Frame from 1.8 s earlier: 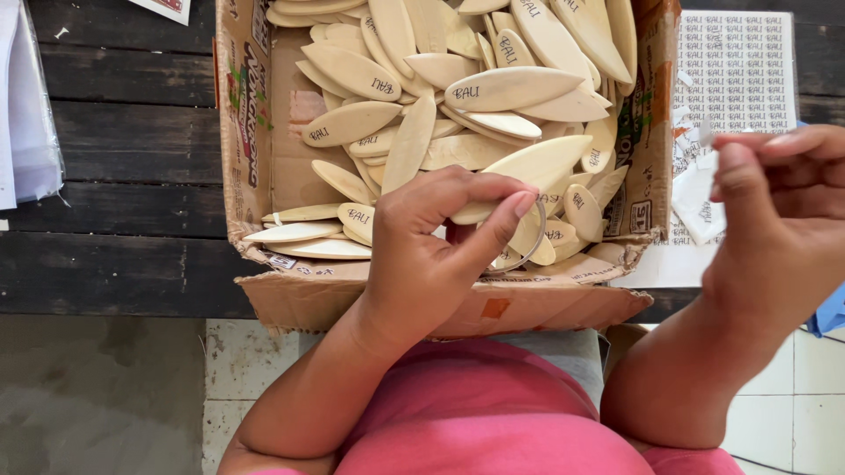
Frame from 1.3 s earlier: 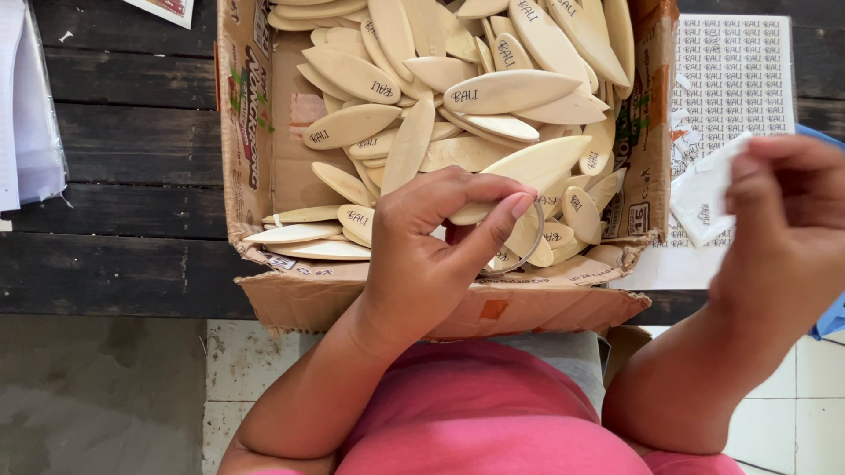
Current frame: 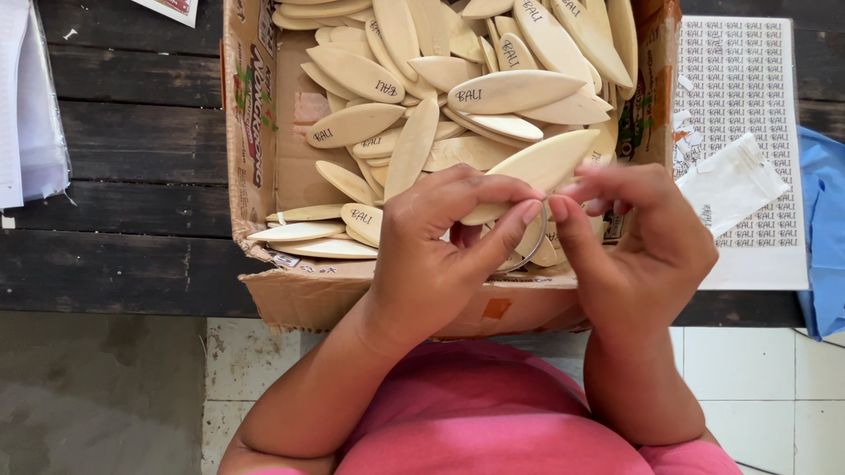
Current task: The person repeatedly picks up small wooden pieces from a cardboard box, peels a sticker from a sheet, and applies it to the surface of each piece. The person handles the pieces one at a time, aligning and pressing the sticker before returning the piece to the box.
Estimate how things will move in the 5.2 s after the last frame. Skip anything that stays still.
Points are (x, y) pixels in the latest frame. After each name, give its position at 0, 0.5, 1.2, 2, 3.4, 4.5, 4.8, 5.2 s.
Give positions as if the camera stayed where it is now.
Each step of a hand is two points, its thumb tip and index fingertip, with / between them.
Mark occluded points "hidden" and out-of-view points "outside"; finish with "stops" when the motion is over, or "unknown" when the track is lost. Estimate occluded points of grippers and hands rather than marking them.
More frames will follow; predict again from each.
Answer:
oval wooden surfboard piece: (531, 174) (554, 182) (566, 145) (567, 154) (566, 155) (555, 158) stops
small clear BALI sticker: (548, 197) (648, 93) (586, 140) (523, 186) (524, 190) (510, 197) stops
left hand: (532, 206)/(534, 200) (522, 203)/(550, 163) (502, 183)/(516, 166) (502, 189)/(523, 177) (502, 192)/(523, 183) (515, 205)/(511, 193) (511, 199)/(505, 195) (510, 199)/(502, 198)
right hand: (559, 190)/(577, 191) (635, 158)/(665, 113) (670, 157)/(666, 174) (542, 182)/(548, 184) (535, 183)/(545, 185) (519, 193)/(530, 192) (534, 189)/(529, 193) (521, 188)/(529, 193)

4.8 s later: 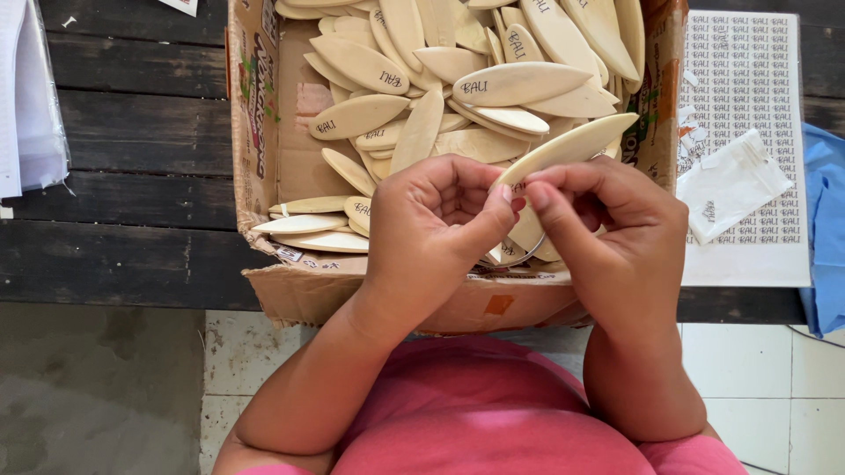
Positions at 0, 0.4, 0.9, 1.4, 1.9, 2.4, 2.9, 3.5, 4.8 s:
oval wooden surfboard piece: (564, 150) (561, 153) (565, 156) (578, 165) (576, 164) (570, 160) (576, 162) (569, 164) (504, 99)
left hand: (517, 191)/(510, 187) (515, 192)/(507, 190) (518, 198)/(509, 188) (524, 191)/(514, 191) (521, 199)/(511, 197) (517, 194)/(516, 186) (522, 195)/(515, 192) (517, 189)/(512, 196) (320, 89)/(332, 33)
right hand: (540, 182)/(535, 185) (526, 181)/(535, 185) (569, 150)/(652, 137) (537, 173)/(629, 132) (518, 189)/(621, 124) (557, 168)/(620, 100) (535, 179)/(621, 112) (537, 176)/(614, 125) (650, 156)/(683, 131)

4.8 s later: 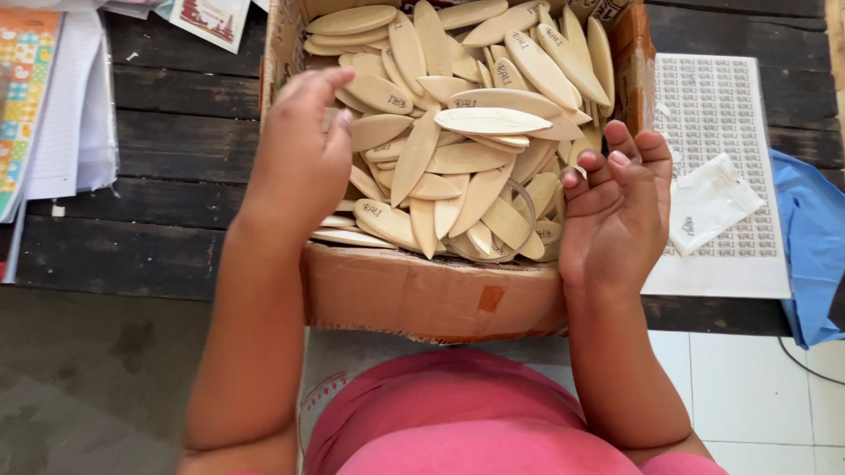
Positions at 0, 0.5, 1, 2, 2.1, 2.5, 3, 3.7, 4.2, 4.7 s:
oval wooden surfboard piece: (415, 157) (408, 140) (441, 128) (498, 156) (499, 158) (501, 158) (502, 148) outside (531, 0) (515, 17)
small clear BALI sticker: hidden hidden hidden hidden hidden hidden (726, 106) outside outside outside
small white sticker backing: hidden hidden hidden hidden hidden hidden (726, 106) outside outside outside
left hand: (339, 104)/(351, 62) (396, 148)/(382, 168) (476, 161)/(464, 131) (468, 156)/(502, 134) (469, 156)/(505, 135) (472, 158)/(506, 137) (480, 144)/(510, 123) outside outside outside
right hand: (618, 164)/(646, 144) (611, 166)/(636, 150) (605, 167)/(631, 151) (661, 169)/(683, 165) (666, 172)/(682, 169) (689, 162)/(697, 160) (737, 113)/(744, 111) outside outside (586, 10)/(581, 15)

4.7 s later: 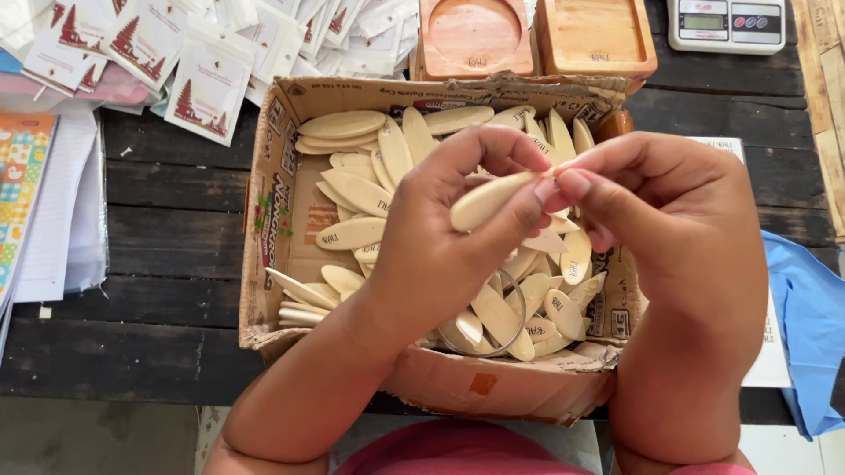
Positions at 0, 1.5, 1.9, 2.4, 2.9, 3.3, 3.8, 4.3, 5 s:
oval wooden surfboard piece: (499, 199) (475, 205) (463, 202) (463, 203) (463, 201) (464, 201) (463, 200) (464, 201) (458, 197)
small clear BALI sticker: (551, 173) (516, 202) (514, 205) (507, 206) stops
small white sticker backing: (551, 173) (519, 202) (517, 206) (513, 207) (509, 208) (507, 208) (506, 209) (511, 205) (512, 205)
left hand: (548, 188)/(538, 178) (507, 218)/(504, 184) (505, 212)/(496, 190) (508, 214)/(499, 195) (507, 215)/(500, 193) (507, 213)/(496, 194) (506, 214)/(495, 195) (508, 217)/(504, 196) (504, 215)/(501, 192)
right hand: (570, 174)/(565, 174) (537, 193)/(531, 196) (536, 202)/(524, 201) (518, 211)/(508, 211) (525, 205)/(512, 209) (520, 211)/(510, 210) (517, 212)/(510, 209) (521, 208)/(519, 208) (531, 210)/(523, 209)

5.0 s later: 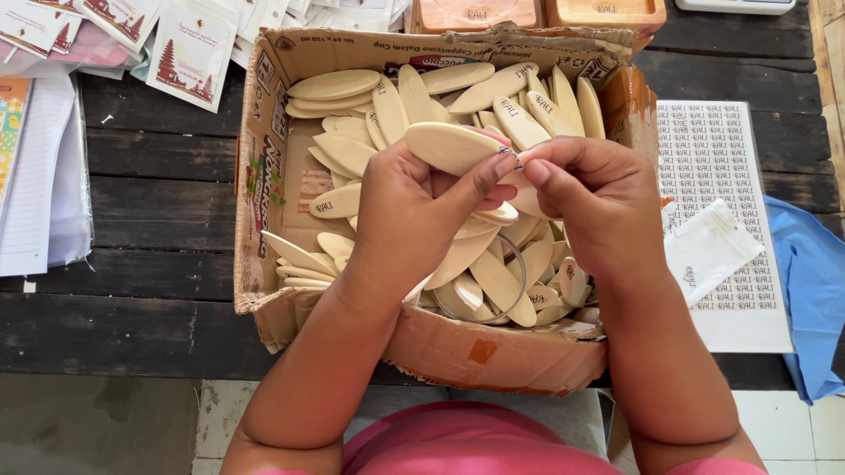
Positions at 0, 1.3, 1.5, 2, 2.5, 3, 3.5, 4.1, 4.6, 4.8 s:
oval wooden surfboard piece: (459, 149) (461, 151) (461, 151) (460, 151) (451, 167) (462, 184) (438, 167) stops
small clear BALI sticker: (511, 154) (510, 154) (509, 155) (510, 155) (530, 140) (528, 146) (508, 137) (510, 140) (523, 146) (545, 135)
small white sticker backing: (516, 158) (517, 158) (515, 157) (516, 157) (530, 140) (530, 149) (766, 100) hidden hidden hidden
left hand: (508, 166)/(505, 144) (512, 166)/(506, 143) (511, 167)/(506, 144) (512, 167)/(509, 146) (463, 145)/(485, 151) (516, 157)/(516, 151) (496, 143)/(496, 138) (500, 145)/(501, 142) (506, 147)/(502, 149) (518, 159)/(504, 157)
right hand: (535, 165)/(527, 165) (535, 165)/(523, 164) (529, 168)/(523, 167) (529, 166)/(522, 170) (553, 145)/(546, 149) (538, 156)/(536, 160) (771, 105)/(780, 119) (656, 138)/(655, 125) (529, 155)/(533, 155) (556, 141)/(562, 150)

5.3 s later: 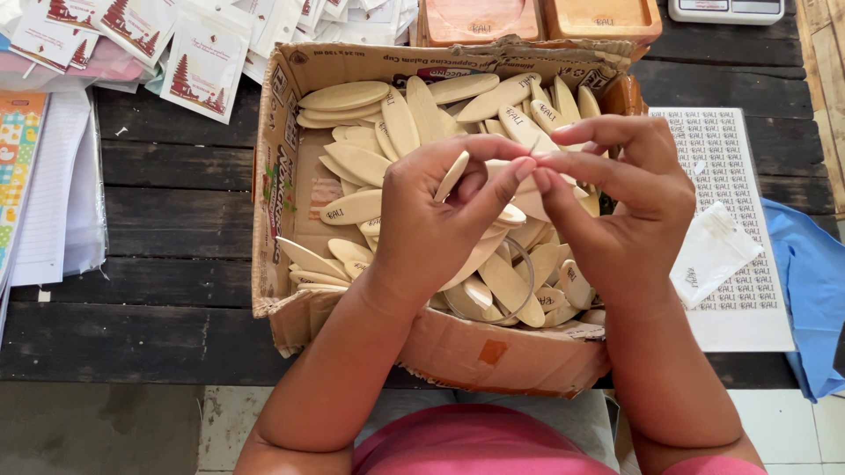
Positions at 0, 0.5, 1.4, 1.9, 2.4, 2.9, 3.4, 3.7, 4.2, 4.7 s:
oval wooden surfboard piece: (452, 177) (461, 179) (533, 124) (551, 127) (556, 131) (565, 144) (564, 133) (561, 131) (558, 131) (552, 131)
small clear BALI sticker: (533, 149) (543, 153) (636, 58) (665, 48) (598, 107) (534, 163) (529, 167) (526, 166) (524, 169) hidden
left hand: (533, 169)/(532, 155) (525, 164)/(530, 160) (477, 133)/(491, 122) (514, 167)/(514, 153) (499, 152)/(507, 145) (513, 175)/(520, 143) (518, 182)/(519, 161) (517, 182)/(519, 160) (517, 183)/(519, 161) (517, 177)/(511, 165)
right hand: (540, 159)/(544, 151) (552, 152)/(555, 153) (583, 138)/(643, 75) (610, 122)/(669, 65) (693, 132)/(694, 136) (551, 160)/(552, 165) (540, 165)/(546, 167) (534, 166)/(545, 163) (530, 167)/(542, 166) (524, 172)/(535, 169)

